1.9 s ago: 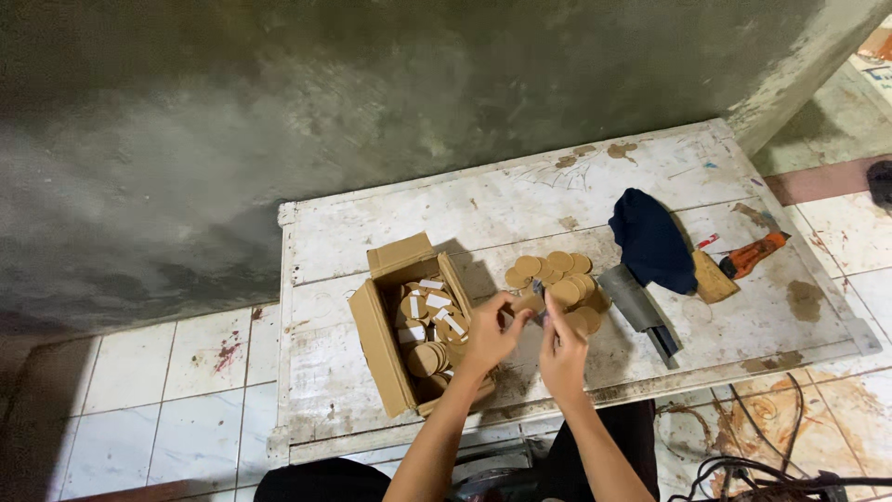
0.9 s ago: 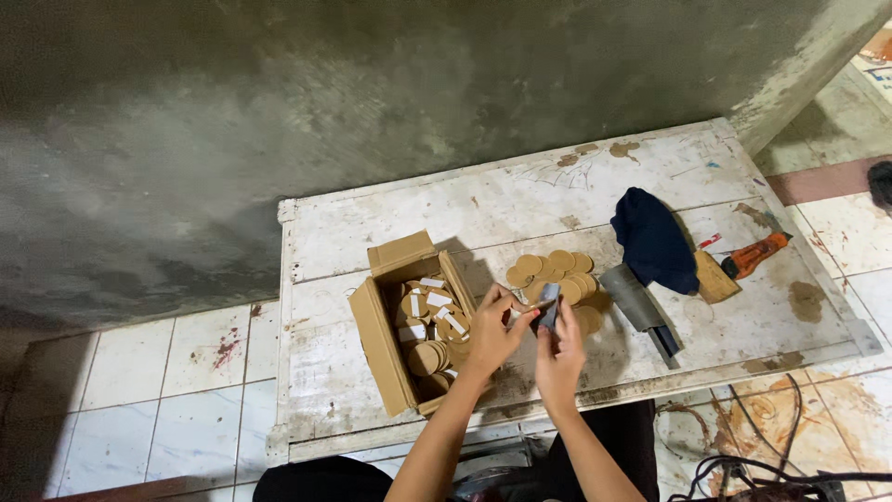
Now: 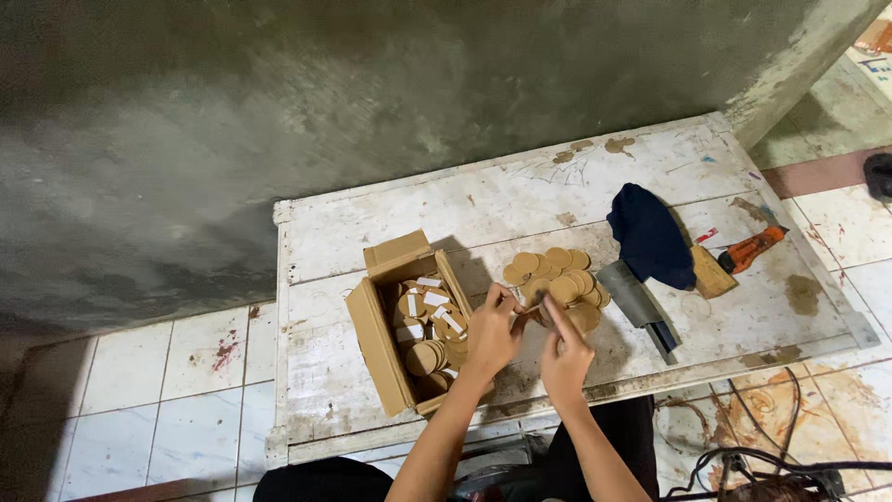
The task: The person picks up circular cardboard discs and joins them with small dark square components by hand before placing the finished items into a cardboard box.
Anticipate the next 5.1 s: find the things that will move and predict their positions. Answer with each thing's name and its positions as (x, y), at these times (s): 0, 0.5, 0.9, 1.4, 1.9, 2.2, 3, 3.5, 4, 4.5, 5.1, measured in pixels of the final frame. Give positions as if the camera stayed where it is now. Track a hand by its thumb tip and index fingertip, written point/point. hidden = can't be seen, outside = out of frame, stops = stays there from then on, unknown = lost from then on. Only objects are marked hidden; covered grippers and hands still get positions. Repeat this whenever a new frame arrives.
folded dark gray sandpaper: (542, 307) (545, 309) (539, 307) (533, 327) (546, 310) (529, 311) (535, 293) (547, 306) (535, 310) (544, 305) (554, 313)
round brown cardboard disc: (524, 312) (524, 312) (521, 312) (525, 311) (520, 310) (509, 300) hidden hidden hidden hidden hidden
round brown cardboard disc: hidden hidden hidden hidden hidden hidden hidden (495, 284) (511, 294) (517, 300) (521, 306)
left hand: (524, 313)/(515, 313) (524, 315)/(515, 315) (520, 312)/(515, 314) (528, 310)/(511, 317) (526, 313)/(512, 314) (512, 310)/(511, 308) (442, 322)/(434, 311) (501, 274)/(504, 275) (518, 291)/(516, 283) (527, 298)/(517, 288) (528, 299)/(525, 291)
right hand: (557, 330)/(547, 300) (551, 334)/(552, 303) (555, 330)/(540, 301) (529, 338)/(535, 312) (555, 316)/(554, 305) (537, 312)/(539, 307) (538, 299)/(545, 289) (544, 310)/(552, 307) (533, 313)/(543, 314) (545, 308)/(548, 298) (546, 309)/(547, 297)

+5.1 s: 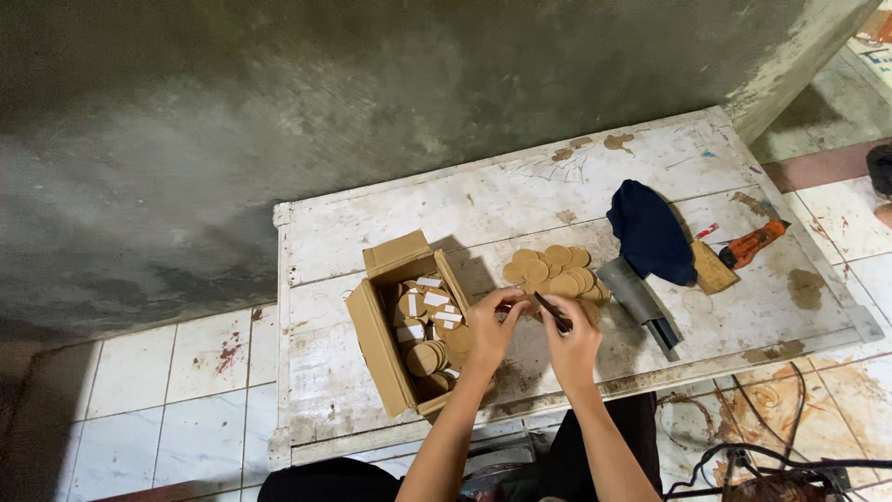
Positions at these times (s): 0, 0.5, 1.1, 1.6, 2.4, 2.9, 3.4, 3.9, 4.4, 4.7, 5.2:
left hand: (526, 298)/(522, 290) (524, 305)/(518, 306) (523, 307)/(519, 307) (523, 307)/(520, 307) (525, 305)/(517, 306) (522, 312)/(515, 307) (520, 305)/(516, 311) (524, 311)/(520, 312) (528, 307)/(520, 308) (527, 304)/(518, 310) (518, 311)/(512, 310)
right hand: (544, 307)/(545, 294) (540, 301)/(540, 303) (539, 307)/(537, 297) (539, 310)/(533, 296) (535, 305)/(528, 291) (531, 316)/(521, 302) (537, 311)/(529, 297) (537, 313)/(527, 299) (543, 312)/(533, 295) (543, 311)/(534, 297) (533, 312)/(523, 296)

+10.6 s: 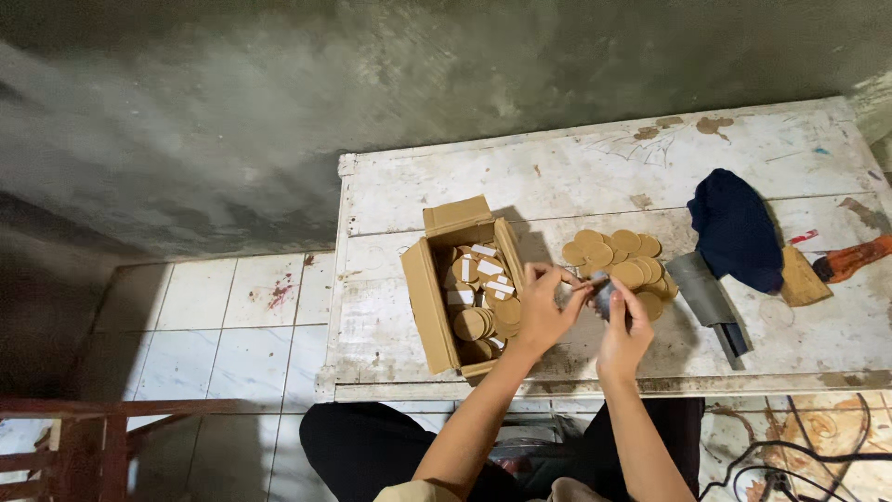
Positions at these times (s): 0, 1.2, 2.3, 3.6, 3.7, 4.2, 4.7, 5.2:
folded dark gray sandpaper: (608, 300) (646, 304) (606, 313) (604, 297) (603, 297) (599, 306) stops
round brown cardboard disc: (581, 286) hidden (551, 249) stops
round brown cardboard disc: hidden hidden (549, 274) (569, 293) (567, 293) stops
left hand: (584, 291)/(572, 288) (546, 237)/(551, 224) (559, 269)/(558, 263) (576, 291)/(577, 290) (576, 291)/(575, 290) (574, 292)/(569, 295) stops
right hand: (612, 296)/(612, 282) (657, 306)/(657, 295) (604, 300)/(611, 297) (587, 290)/(601, 282) (589, 288)/(597, 280) (588, 296)/(587, 292) (589, 298)/(588, 287) (586, 299)/(581, 292)

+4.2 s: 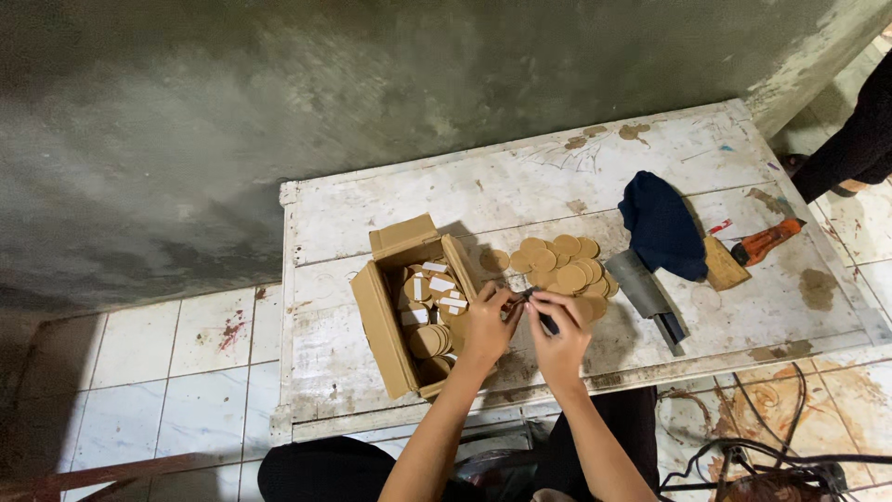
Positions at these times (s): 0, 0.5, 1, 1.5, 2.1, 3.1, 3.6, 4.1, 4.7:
round brown cardboard disc: (514, 303) (515, 306) (512, 307) (511, 307) (515, 307) (539, 301) (520, 304) stops
left hand: (520, 300)/(516, 303) (522, 301)/(518, 305) (519, 302)/(515, 306) (518, 304)/(514, 305) (521, 306)/(516, 306) (521, 311)/(552, 297) (523, 303)/(518, 305) stops
right hand: (531, 302)/(530, 299) (533, 304)/(531, 294) (529, 306)/(524, 300) (522, 311)/(531, 301) (529, 306)/(538, 297) (561, 294)/(560, 293) (537, 308)/(538, 300) (532, 311)/(531, 305) (535, 310)/(530, 301)

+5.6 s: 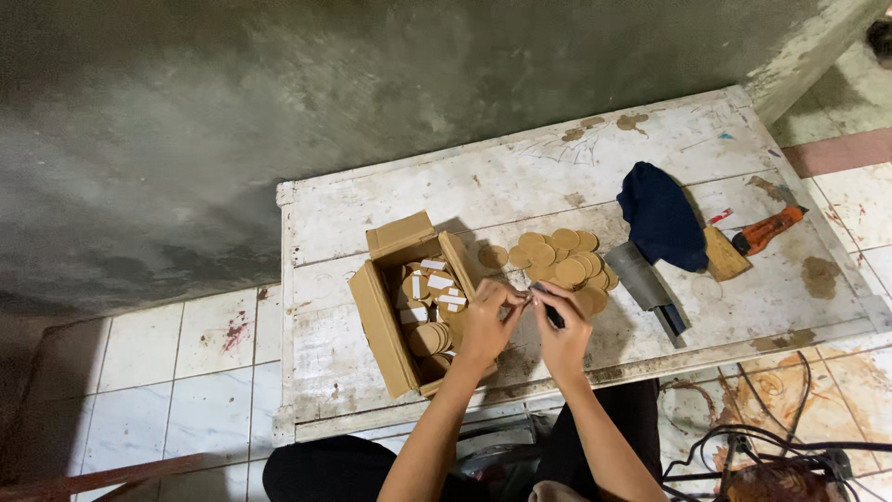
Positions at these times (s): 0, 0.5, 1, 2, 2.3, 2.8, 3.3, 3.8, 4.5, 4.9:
left hand: (520, 302)/(515, 303) (516, 301)/(507, 302) (517, 301)/(508, 302) (517, 303)/(511, 303) (520, 304)/(512, 304) (515, 300)/(509, 303) (536, 300)/(536, 282) (531, 305)/(520, 294) (530, 302)/(522, 300) (524, 302)/(513, 304)

